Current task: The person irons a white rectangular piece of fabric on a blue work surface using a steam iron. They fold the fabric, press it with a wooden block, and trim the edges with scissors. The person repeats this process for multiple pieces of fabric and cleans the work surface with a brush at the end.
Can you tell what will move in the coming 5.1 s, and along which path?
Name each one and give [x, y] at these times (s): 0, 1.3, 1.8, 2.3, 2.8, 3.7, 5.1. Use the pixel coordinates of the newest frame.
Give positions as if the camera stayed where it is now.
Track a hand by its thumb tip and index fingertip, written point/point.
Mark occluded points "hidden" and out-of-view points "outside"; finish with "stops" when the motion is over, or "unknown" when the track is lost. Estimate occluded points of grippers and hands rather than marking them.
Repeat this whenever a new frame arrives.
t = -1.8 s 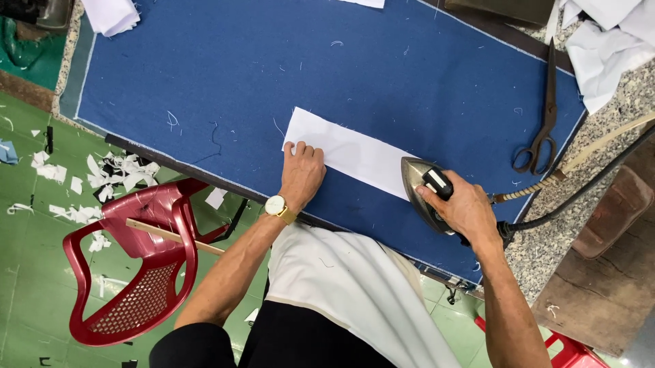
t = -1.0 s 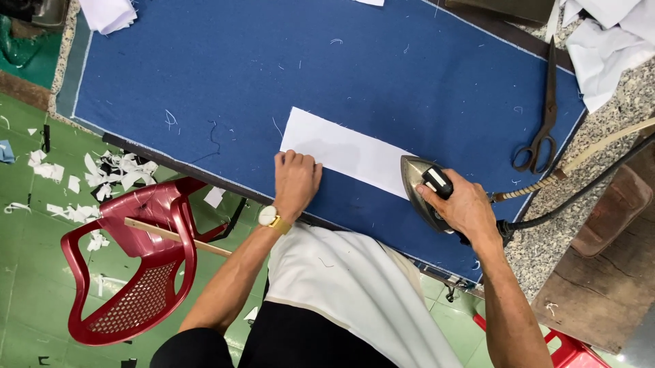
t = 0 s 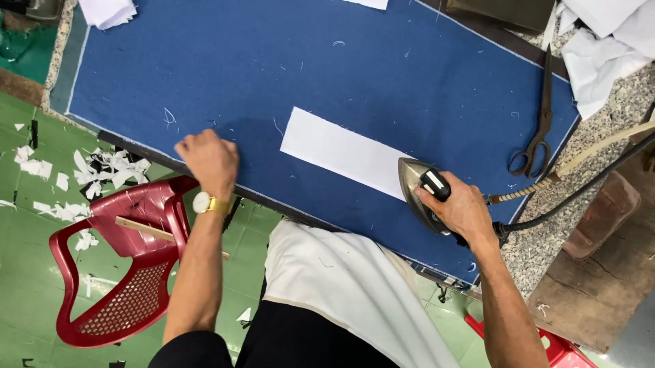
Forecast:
steam iron: [427, 194] [411, 187] [411, 186] [411, 186] [411, 185] [411, 186] [348, 154]
left hand: [220, 145]/[216, 144] [317, 160]/[316, 163] [302, 157]/[298, 162] [320, 164]/[314, 168] [319, 164]/[314, 165] [319, 165]/[315, 162] [299, 136]/[299, 106]
right hand: [416, 192]/[432, 181] [398, 185]/[411, 173] [399, 186]/[412, 174] [398, 182]/[411, 172] [400, 183]/[413, 172] [398, 184]/[412, 172] [323, 160]/[337, 151]

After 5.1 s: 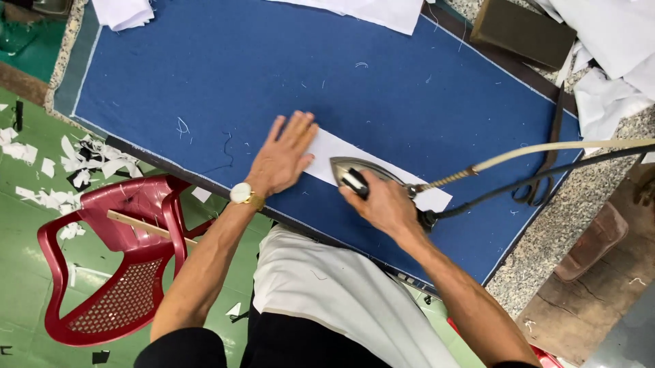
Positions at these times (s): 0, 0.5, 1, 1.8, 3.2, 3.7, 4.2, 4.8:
steam iron: [368, 184] [302, 149] [421, 205] [408, 200] [467, 211] [466, 209] [453, 219] [424, 212]
dark wooden block: [523, 34] [523, 34] [523, 34] [523, 34] [518, 41] [417, 122] [385, 171] [313, 127]
left hand: [316, 157]/[318, 126] [218, 130]/[192, 107] [357, 168]/[363, 139] [272, 134]/[266, 116] [497, 59]/[531, 13] [409, 162]/[419, 128] [378, 206]/[385, 180] [319, 163]/[313, 139]
right hand: [344, 190]/[357, 178] [261, 145]/[285, 140] [413, 190]/[425, 188] [385, 205]/[395, 194] [449, 200]/[469, 196] [452, 198]/[465, 197] [443, 199]/[459, 195] [402, 206]/[414, 190]

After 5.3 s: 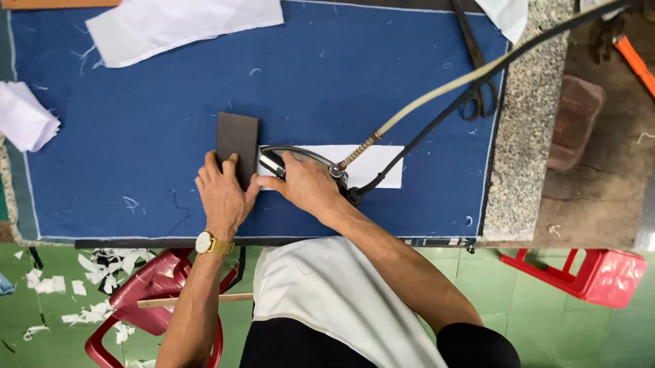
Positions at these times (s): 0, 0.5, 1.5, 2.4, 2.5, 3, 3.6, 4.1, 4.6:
steam iron: [299, 169] [377, 163] [545, 189] [592, 125] stops
white fabric strip: [338, 160] [338, 160] [338, 160] [338, 160] [329, 174] [323, 166] [360, 161] [372, 167] [389, 164]
dark wooden block: [236, 148] [237, 147] [398, 136] [334, 63] stops
left hand: [257, 177]/[234, 159] [257, 176]/[233, 153] [406, 172]/[400, 141] [248, 183]/[239, 186] [246, 185]/[243, 183] [252, 174]/[250, 175] [397, 178]/[393, 170] [339, 174]/[331, 178] [393, 176]/[378, 178]
right hand: [261, 177]/[284, 166] [358, 150]/[373, 147] [553, 158]/[562, 164] [522, 147]/[533, 133] [458, 159]/[463, 144] [390, 170]/[400, 151] [413, 183]/[414, 168] [410, 184]/[411, 170] [422, 186]/[421, 176]

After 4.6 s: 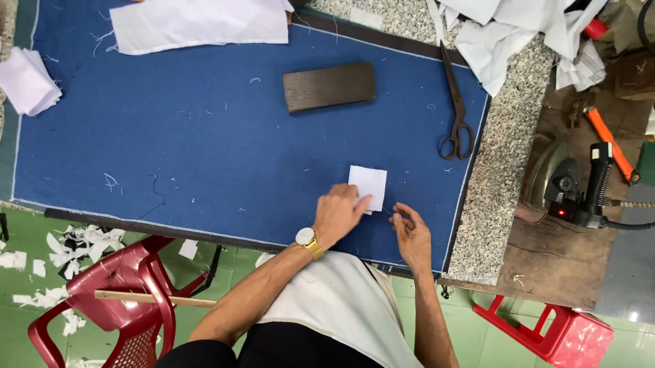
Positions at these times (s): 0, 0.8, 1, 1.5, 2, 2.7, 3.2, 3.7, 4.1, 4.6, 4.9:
white fabric strip: [367, 188] [73, 85] [17, 74] [34, 84] stops
white fabric strip: [200, 24] [200, 24] [200, 24] [203, 24] [182, 6] [292, 176] [321, 176] [318, 180] [316, 212] [296, 202] [321, 192]
left hand: [369, 199]/[355, 199] [41, 102]/[36, 102] outside [144, 39]/[143, 45] [138, 18]/[140, 19] [216, 166]/[223, 167] [244, 189]/[254, 174] [261, 181]/[265, 181] [276, 199]/[283, 199] [219, 164]/[224, 161] [243, 165]/[242, 165]
right hand: [396, 215]/[397, 205] [354, 200]/[354, 192] [354, 203]/[354, 195] [371, 220]/[371, 212] [339, 195]/[351, 178] [353, 197]/[349, 171] [382, 200]/[384, 184] [318, 198]/[309, 186] [320, 222]/[303, 205] [376, 220]/[371, 215] [384, 190]/[384, 183]

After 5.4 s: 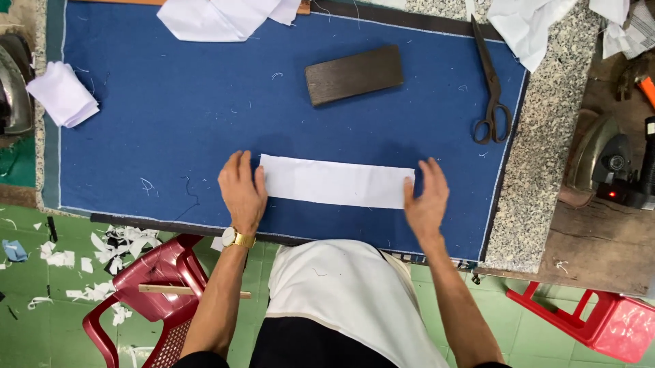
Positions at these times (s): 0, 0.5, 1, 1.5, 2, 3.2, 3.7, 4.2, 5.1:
steam iron: [608, 162] [608, 162] [608, 162] [608, 162] [608, 162] [608, 162] [608, 162] [607, 183] [326, 191]
left hand: [259, 166]/[248, 151] [323, 193]/[321, 159] [323, 192]/[323, 163] [356, 206]/[358, 175] [315, 186]/[306, 156] [307, 190]/[293, 155] [306, 194]/[292, 159] [304, 192]/[290, 157] [291, 184]/[282, 155]
right hand: [409, 178]/[420, 160] [372, 190]/[390, 162] [369, 190]/[390, 160] [370, 191]/[390, 161] [330, 193]/[342, 163] unknown

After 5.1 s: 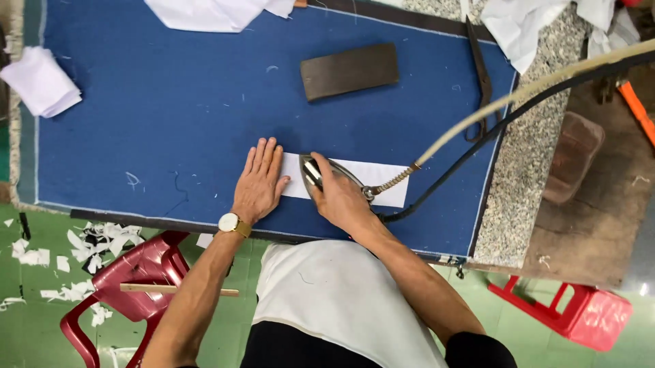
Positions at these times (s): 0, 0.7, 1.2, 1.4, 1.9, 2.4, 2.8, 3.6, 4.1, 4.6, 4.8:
steam iron: [330, 184] [407, 156] [354, 170] [332, 163] [265, 151] [243, 170] [330, 169] [374, 169] [297, 158] [231, 156] [258, 171]
left hand: [291, 177]/[283, 147] [291, 178]/[284, 147] [290, 178]/[280, 146] [289, 177]/[273, 145] [225, 174]/[204, 154] [180, 179]/[156, 165] [289, 175]/[279, 147] [286, 187]/[274, 154] [244, 171]/[227, 145] [184, 156]/[168, 136] [186, 156]/[169, 136]
right hand: [317, 188]/[316, 153] [417, 171]/[427, 145] [371, 185]/[365, 154] [337, 184]/[328, 154] [260, 166]/[246, 142] [222, 180]/[210, 159] [327, 170]/[329, 146] [415, 167]/[421, 144] [301, 171]/[294, 150] [215, 159]/[206, 141] [242, 181]/[239, 164]

